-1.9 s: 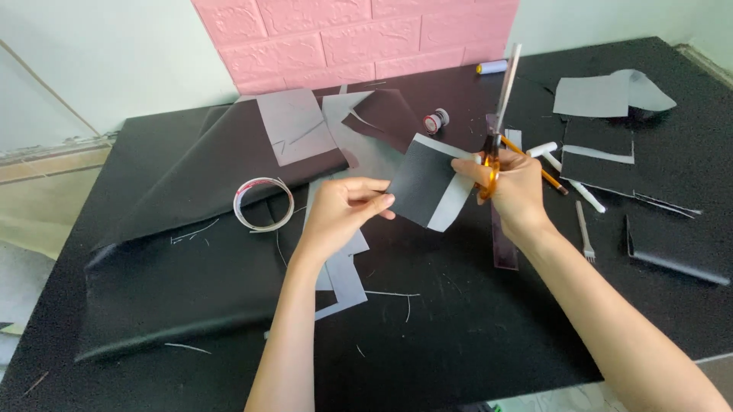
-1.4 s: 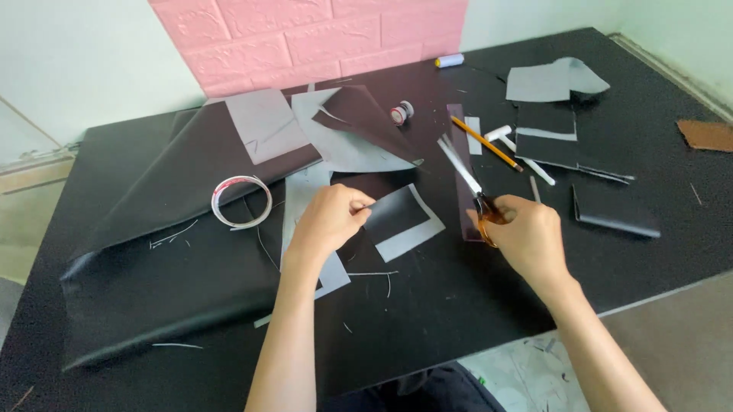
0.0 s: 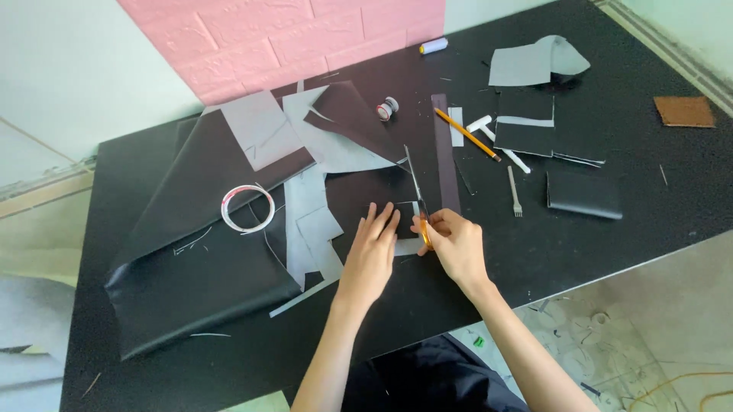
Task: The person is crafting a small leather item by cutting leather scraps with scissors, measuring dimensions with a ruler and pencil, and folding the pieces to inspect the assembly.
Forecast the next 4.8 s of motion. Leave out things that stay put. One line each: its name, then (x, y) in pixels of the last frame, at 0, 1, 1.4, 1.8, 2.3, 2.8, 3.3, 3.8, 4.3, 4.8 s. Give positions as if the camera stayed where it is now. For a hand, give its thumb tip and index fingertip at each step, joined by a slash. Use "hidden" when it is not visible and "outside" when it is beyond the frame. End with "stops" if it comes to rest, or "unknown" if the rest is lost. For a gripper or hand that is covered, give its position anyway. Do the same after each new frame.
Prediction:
scissors with amber handles: (420, 204) (456, 212) (458, 212) (460, 211) (459, 213) (457, 215) (453, 217) (463, 212) (455, 214) (428, 226)
small black leather piece with grey backing: (392, 221) (392, 222) (390, 221) (390, 221) (390, 221) (390, 221) (390, 221) (390, 221) (395, 247) (378, 233)
larger grey leather rectangle: (403, 237) (397, 239) (397, 239) (397, 239) (397, 239) (397, 239) (397, 239) (397, 239) (404, 262) (405, 276)
left hand: (393, 236)/(400, 213) (392, 238)/(405, 215) (321, 217)/(320, 193) (350, 231)/(360, 218) (335, 339)/(336, 317) (408, 296)/(409, 268) (306, 310)/(306, 292) (398, 214)/(402, 198) (400, 243)/(396, 228) (373, 225)/(369, 226)
right hand: (417, 221)/(423, 222) (447, 222)/(443, 233) (451, 222)/(446, 232) (453, 220)/(447, 232) (452, 225)/(448, 235) (449, 226)/(452, 241) (446, 229)/(447, 239) (454, 221)/(450, 232) (442, 225)/(442, 231) (427, 246)/(431, 241)

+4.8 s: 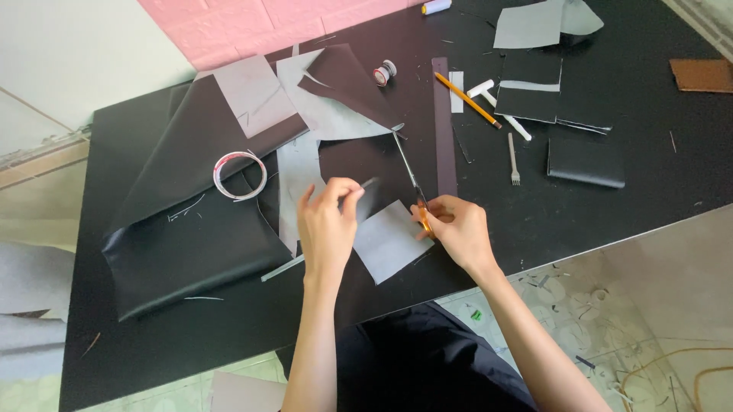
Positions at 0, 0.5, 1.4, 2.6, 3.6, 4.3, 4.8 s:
small black leather piece with grey backing: (365, 199) (387, 236) (383, 236) (394, 240) stops
black leather wallet with orange logo: (585, 161) (585, 161) (585, 161) (585, 161) (584, 163) (610, 178) (605, 205)
left hand: (361, 191)/(356, 191) (408, 258)/(396, 243) (377, 245)/(369, 231) stops
right hand: (416, 213)/(421, 208) (420, 214)/(423, 205) (422, 213)/(421, 205) (454, 205)/(448, 182) (558, 159)/(585, 140) (672, 144)/(621, 124) (658, 146)/(619, 189)

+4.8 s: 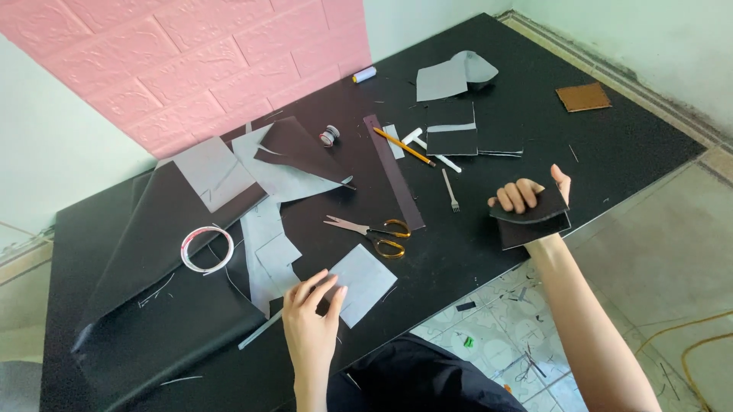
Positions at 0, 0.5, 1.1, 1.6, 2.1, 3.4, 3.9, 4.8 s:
black leather wallet with orange logo: (530, 217) (518, 213) (474, 252) (476, 258) (481, 245) (494, 196) stops
black stitched wallet with grey inner stripe: (451, 128) (451, 128) (451, 128) (451, 128) (451, 128) (451, 128) (460, 115) (349, 247)
left hand: (343, 289)/(335, 279) (344, 290)/(336, 280) (344, 291)/(337, 281) (344, 292)/(337, 281) (343, 291)/(336, 280) (340, 288)/(335, 280) (338, 290)/(334, 280) (355, 260)/(350, 245)
right hand: (553, 163)/(534, 203) (556, 160)/(517, 199) (479, 253)/(489, 252) (484, 293)/(483, 254) (495, 250)/(488, 246) (499, 162)/(499, 135) (485, 128)/(482, 123) (379, 253)/(374, 224)

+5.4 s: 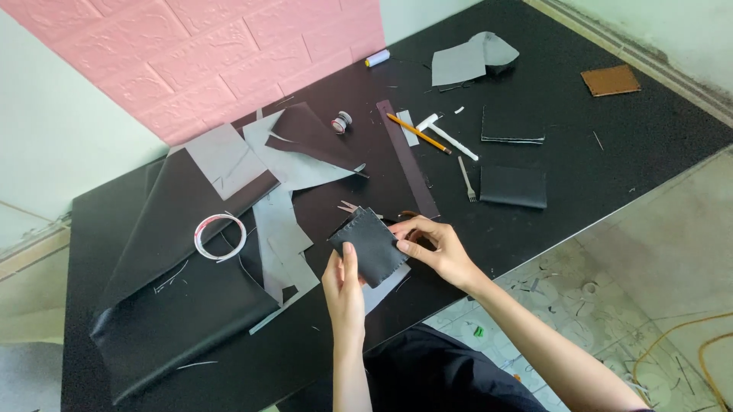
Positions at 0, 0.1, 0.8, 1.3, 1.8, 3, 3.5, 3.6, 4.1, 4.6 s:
black stitched wallet with grey inner stripe: (369, 246) (369, 246) (373, 254) (377, 243) (383, 249) (369, 273) (376, 274) (376, 275) stops
left hand: (352, 249)/(353, 241) (353, 249)/(353, 240) (351, 252)/(362, 251) (359, 255)/(370, 247) (369, 261)/(378, 262) (349, 263)/(351, 241) (338, 283)/(363, 237) (337, 284)/(364, 237) (350, 289)/(368, 244) (355, 296)/(375, 248)
right hand: (398, 244)/(388, 232) (399, 242)/(388, 232) (398, 241)/(388, 242) (404, 232)/(397, 238) (402, 242)/(400, 247) (389, 287)/(384, 283) (387, 304)/(387, 289) (388, 306)/(389, 287) (387, 309)/(385, 280) (387, 304)/(384, 280)

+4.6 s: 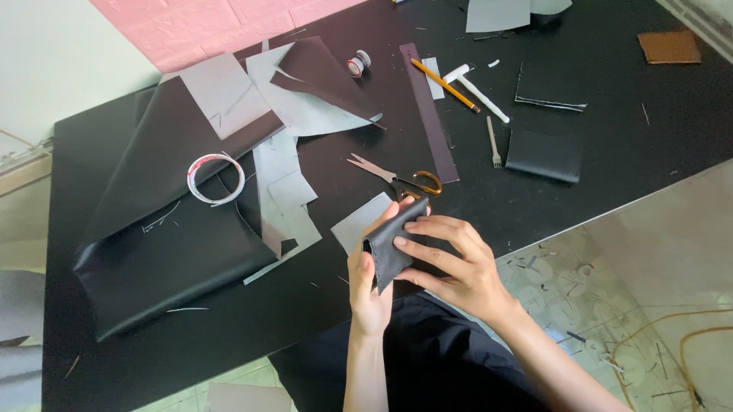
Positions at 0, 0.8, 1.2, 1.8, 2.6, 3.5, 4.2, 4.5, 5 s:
black stitched wallet with grey inner stripe: (393, 243) (398, 246) (403, 248) (373, 237) (408, 249) (419, 233) (404, 224) stops
left hand: (366, 257)/(392, 207) (364, 250)/(391, 220) (370, 252)/(369, 210) (341, 225)/(342, 217) (357, 229)/(379, 212) (407, 251)/(409, 228) (383, 234)/(390, 224) stops
right hand: (398, 270)/(399, 244) (441, 224)/(436, 214) (449, 225)/(447, 221) (516, 175)/(551, 126) (437, 229)/(425, 195) (450, 196)/(439, 177) (431, 244)/(433, 180) stops

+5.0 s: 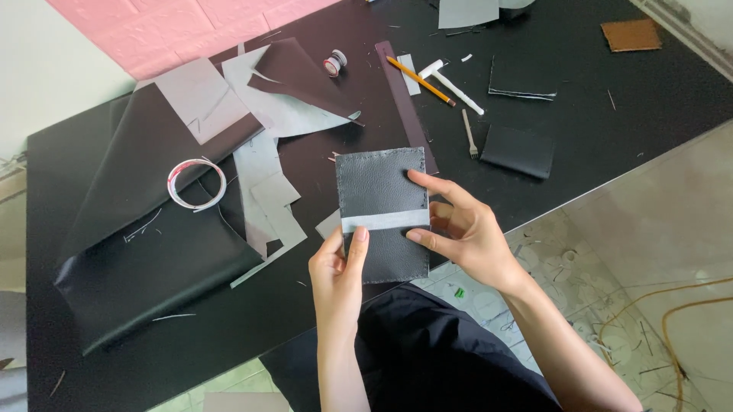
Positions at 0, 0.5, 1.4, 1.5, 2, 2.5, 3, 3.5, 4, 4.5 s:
black stitched wallet with grey inner stripe: (384, 217) (395, 224) (393, 218) (389, 218) (383, 230) (409, 236) (409, 242) (397, 248) (387, 249) (368, 245)
left hand: (363, 228)/(375, 220) (374, 234)/(382, 253) (355, 236)/(356, 263) (363, 239)/(380, 221) (365, 245)/(374, 245) (393, 257)/(402, 226) (395, 261)/(403, 232) (369, 241)/(383, 225) (348, 232)/(366, 233) (323, 227)/(347, 226)
right hand: (412, 237)/(412, 173) (422, 216)/(425, 164) (455, 208)/(427, 205) (435, 213)/(414, 218) (442, 230)/(421, 219) (426, 231)/(424, 207) (431, 237)/(428, 211) (415, 233)/(424, 231) (397, 225)/(401, 225) (384, 247)/(402, 286)

